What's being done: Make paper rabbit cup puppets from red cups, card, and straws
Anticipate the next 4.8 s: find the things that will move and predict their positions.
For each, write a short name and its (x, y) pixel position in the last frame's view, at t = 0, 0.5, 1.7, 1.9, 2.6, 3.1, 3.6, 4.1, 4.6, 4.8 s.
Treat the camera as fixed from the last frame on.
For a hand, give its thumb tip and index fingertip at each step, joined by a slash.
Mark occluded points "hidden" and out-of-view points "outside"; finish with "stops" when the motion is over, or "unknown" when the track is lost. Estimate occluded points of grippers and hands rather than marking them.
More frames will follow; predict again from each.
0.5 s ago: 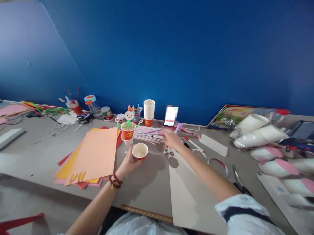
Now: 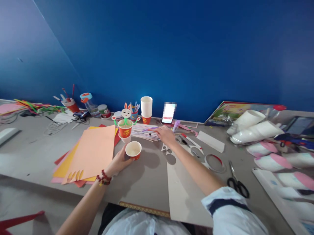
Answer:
white straw: hidden hidden (176, 161) (171, 163) (160, 177) (153, 176) (154, 177) (162, 170) (168, 165) (157, 168)
left hand: (134, 157)/(133, 143) (133, 160)/(131, 144) (156, 176)/(159, 164) (160, 177)/(162, 169) (162, 176)/(161, 184) (160, 162)/(161, 169) (160, 161)/(160, 169) (161, 167)/(161, 176) (159, 176)/(164, 183) (159, 165)/(162, 171)
right hand: (157, 133)/(156, 132) (156, 139)/(154, 139) (196, 156)/(194, 159) (183, 155)/(181, 157) (171, 153)/(167, 156) (162, 156)/(161, 161) (161, 156)/(161, 161) (168, 151)/(168, 155) (177, 144)/(176, 148) (163, 144)/(159, 147)

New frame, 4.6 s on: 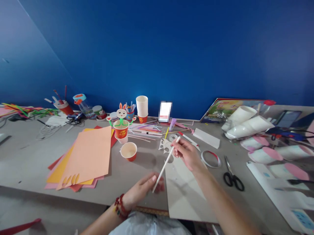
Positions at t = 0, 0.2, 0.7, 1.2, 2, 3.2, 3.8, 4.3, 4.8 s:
white straw: (165, 164) (155, 168) (148, 167) stops
left hand: (157, 176)/(162, 182) (157, 165)/(159, 171) (150, 160)/(153, 167) (152, 162)/(155, 168) (152, 162)/(156, 169) (153, 163)/(156, 169) stops
right hand: (173, 142)/(173, 146) (160, 143)/(156, 147) (150, 126)/(147, 127) (156, 125)/(154, 125) unknown

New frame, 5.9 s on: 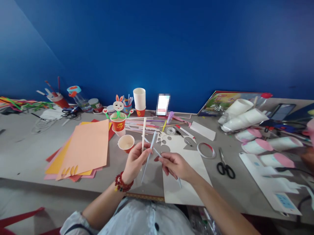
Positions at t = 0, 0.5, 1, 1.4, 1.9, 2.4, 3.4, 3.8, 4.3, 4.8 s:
white straw: (143, 144) (150, 150) (146, 150) (137, 145) (138, 143) (139, 144) (140, 144) (144, 143) stops
pale blue bendy straw: (149, 157) (153, 166) (152, 168) (149, 160) (146, 159) (147, 160) (148, 159) (151, 156) (153, 159) (153, 158)
pale blue bendy straw: (164, 159) (173, 139) (175, 138) (170, 156) (167, 161) (159, 163) (160, 161) (160, 160) (157, 162) (158, 163)
left hand: (150, 148)/(151, 147) (154, 154)/(154, 155) (152, 154)/(153, 154) (147, 147)/(145, 147) (146, 145)/(145, 146) (146, 146)/(146, 147) (148, 145)/(147, 147) (150, 143)/(150, 144) stops
right hand: (160, 156)/(157, 163) (170, 140)/(167, 147) (170, 140)/(167, 145) (165, 154)/(162, 151) (167, 155)/(164, 152) (151, 158)/(154, 161) (153, 155)/(156, 160) (154, 153)/(157, 158) stops

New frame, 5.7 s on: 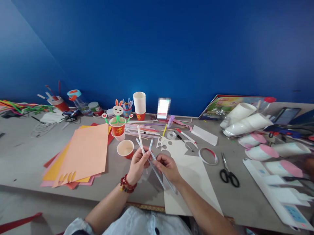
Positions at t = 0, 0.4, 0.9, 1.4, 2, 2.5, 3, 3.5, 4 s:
white straw: (142, 150) (144, 150) (143, 150) (141, 149) (150, 153) stops
pale blue bendy straw: (151, 164) (151, 165) (151, 165) (151, 165) (155, 174) (155, 180) (155, 181) (155, 180) (154, 179)
pale blue bendy straw: (161, 168) (161, 169) (160, 169) (159, 170) (163, 182) (164, 185) (163, 182) stops
left hand: (149, 151)/(150, 152) (151, 151)/(151, 152) (150, 150)/(150, 152) (148, 149)/(150, 152) (156, 155)/(156, 159) (157, 158)/(160, 165) (158, 160)/(160, 166) (157, 158)/(159, 164) (156, 157)/(158, 162)
right hand: (153, 161)/(159, 167) (153, 160)/(160, 166) (153, 161)/(158, 166) (152, 162)/(159, 168) (158, 155)/(158, 156) (158, 153)/(159, 155) (157, 151)/(158, 152) stops

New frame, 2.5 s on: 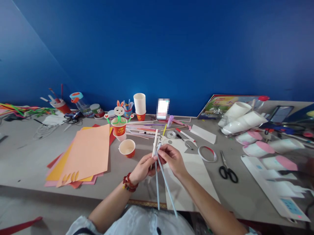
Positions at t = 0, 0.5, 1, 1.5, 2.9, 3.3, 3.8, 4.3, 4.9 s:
pale blue bendy straw: (165, 180) (164, 178) (164, 179) (163, 177) (159, 179) (159, 177) (161, 178) (160, 178) (161, 176)

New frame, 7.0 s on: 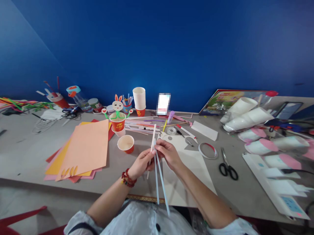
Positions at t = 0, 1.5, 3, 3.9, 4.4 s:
pale blue bendy straw: (156, 173) (156, 172) (158, 167) stops
pale blue bendy straw: (161, 177) (159, 175) (160, 167) stops
left hand: (156, 150)/(158, 158) (159, 154)/(159, 155) (163, 160)/(161, 157) stops
right hand: (154, 146)/(156, 149) (156, 145)/(156, 149) (159, 142)/(159, 144) stops

